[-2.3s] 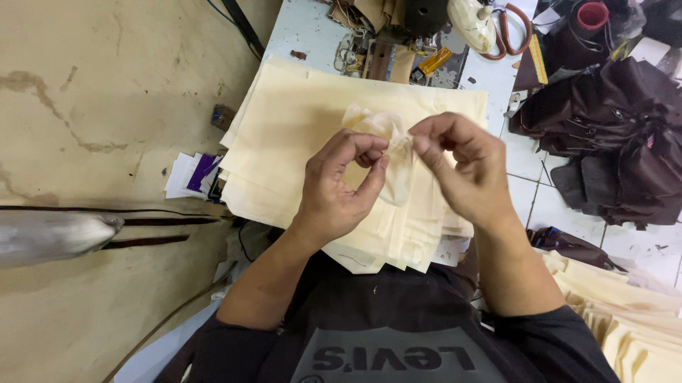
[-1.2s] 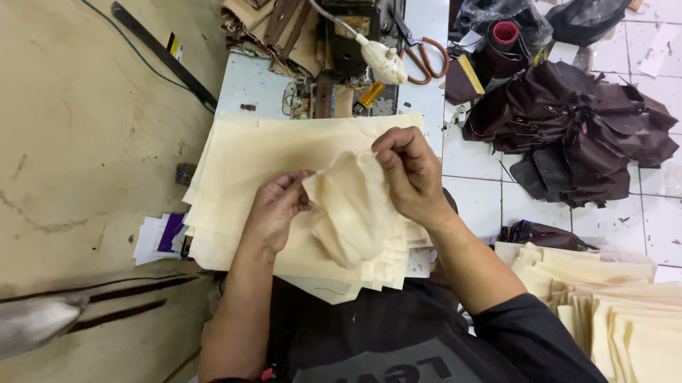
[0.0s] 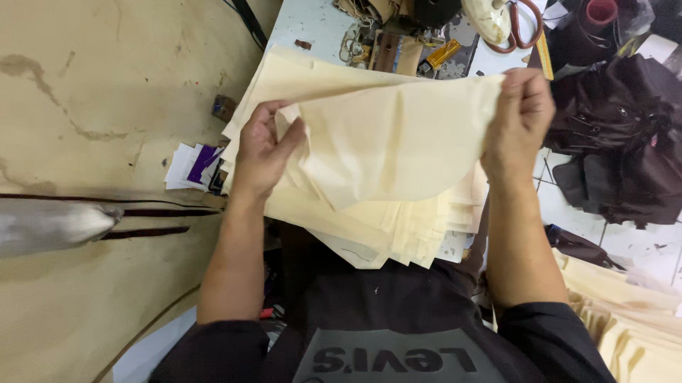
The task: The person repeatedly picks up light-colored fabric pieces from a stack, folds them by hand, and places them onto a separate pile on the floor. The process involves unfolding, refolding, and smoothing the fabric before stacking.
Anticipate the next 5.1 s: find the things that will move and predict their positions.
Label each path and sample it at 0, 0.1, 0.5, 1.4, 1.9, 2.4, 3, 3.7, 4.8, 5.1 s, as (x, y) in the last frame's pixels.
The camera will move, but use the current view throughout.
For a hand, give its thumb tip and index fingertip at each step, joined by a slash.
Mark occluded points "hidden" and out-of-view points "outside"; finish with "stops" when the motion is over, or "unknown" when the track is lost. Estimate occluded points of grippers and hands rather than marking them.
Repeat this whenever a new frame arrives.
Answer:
cream fabric piece: (389, 144) (387, 143) (397, 145) (355, 131) (346, 136) (358, 163) (356, 153) (330, 168) (335, 169) (340, 175)
left hand: (297, 119)/(291, 111) (289, 108)/(291, 113) (316, 125)/(310, 136) (247, 115)/(265, 118) (244, 161)/(252, 160) (279, 184)/(274, 181) (304, 114)/(272, 90) (408, 130)/(406, 141) (422, 140)/(425, 144) (421, 140)/(424, 141)
right hand: (513, 72)/(507, 90) (511, 76)/(503, 95) (510, 83)/(503, 103) (435, 147)/(471, 94) (449, 156)/(443, 145) (446, 193)/(450, 164) (435, 117)/(438, 111) (430, 149)/(439, 140) (441, 139)/(436, 145) (434, 152)/(442, 146)

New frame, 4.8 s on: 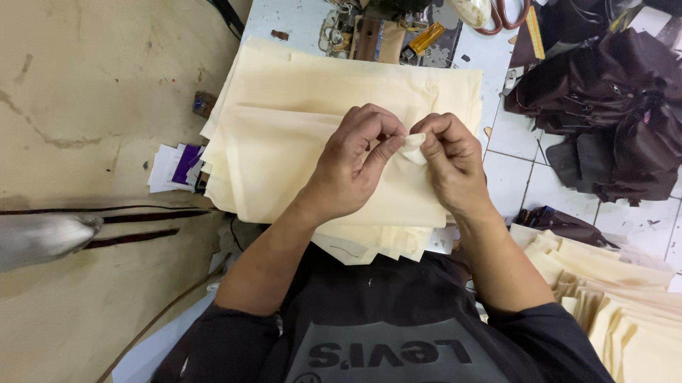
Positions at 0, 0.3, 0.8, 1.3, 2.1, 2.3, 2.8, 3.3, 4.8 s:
cream fabric piece: (314, 168) (319, 175) (311, 171) (306, 164) (370, 162) (343, 145) (336, 146) (333, 143) (317, 164)
left hand: (402, 135)/(405, 139) (400, 134)/(404, 136) (402, 137)/(407, 141) (407, 138)/(405, 141) (290, 141)/(285, 128) (251, 118)/(239, 106) (271, 130)/(248, 102) (257, 167)/(228, 140) (388, 134)/(394, 135)
right hand: (424, 131)/(420, 138) (416, 146)/(425, 139) (422, 142)/(416, 148) (422, 144)/(415, 152) (501, 94)/(488, 97) (432, 96)/(450, 69) (380, 115)/(412, 76) (384, 166)/(408, 124) (404, 130)/(403, 130)

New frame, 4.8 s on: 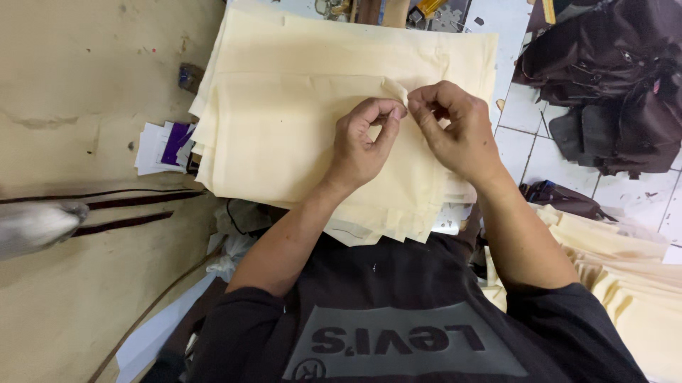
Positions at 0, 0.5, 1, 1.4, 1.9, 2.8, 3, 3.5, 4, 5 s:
left hand: (396, 110)/(402, 111) (387, 110)/(393, 115) (389, 116)/(392, 121) (391, 113)/(395, 117) (395, 119)/(399, 119) (399, 125)/(397, 125) (396, 123)/(399, 124) (395, 125)/(398, 125) (394, 128)/(397, 128) (392, 122)/(395, 123)
right hand: (413, 106)/(412, 105) (409, 111)/(406, 106) (408, 119)/(409, 121) (412, 124)/(410, 119) (412, 118)/(415, 126) (416, 119)/(413, 125) (417, 115)/(413, 126) (412, 120)/(415, 122) (414, 124)/(414, 127) (408, 129)/(410, 126)

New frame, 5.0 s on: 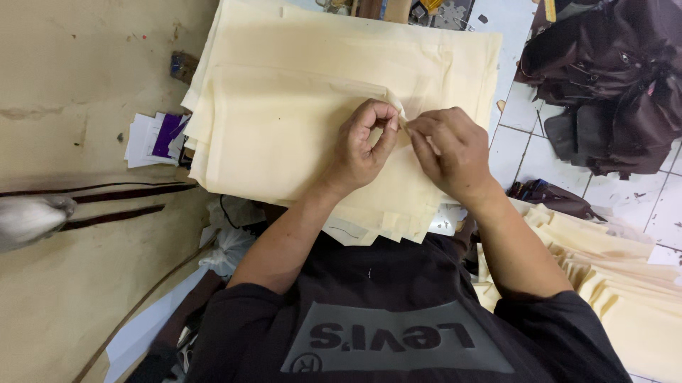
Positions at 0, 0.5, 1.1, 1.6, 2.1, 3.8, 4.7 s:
cream fabric piece: (315, 138) (316, 139) (321, 136) (314, 140) (329, 153) (676, 339) outside
left hand: (394, 120)/(396, 121) (396, 122)/(399, 122) (392, 118)/(392, 100) (400, 123)/(389, 78) (273, 97)/(228, 70) (383, 126)/(395, 84) (502, 63)/(500, 6)
right hand: (409, 128)/(412, 125) (413, 118)/(415, 125) (481, 79)/(477, 74) (426, 79)/(434, 87) (404, 118)/(430, 90) (582, 269)/(597, 270) (564, 22)/outside

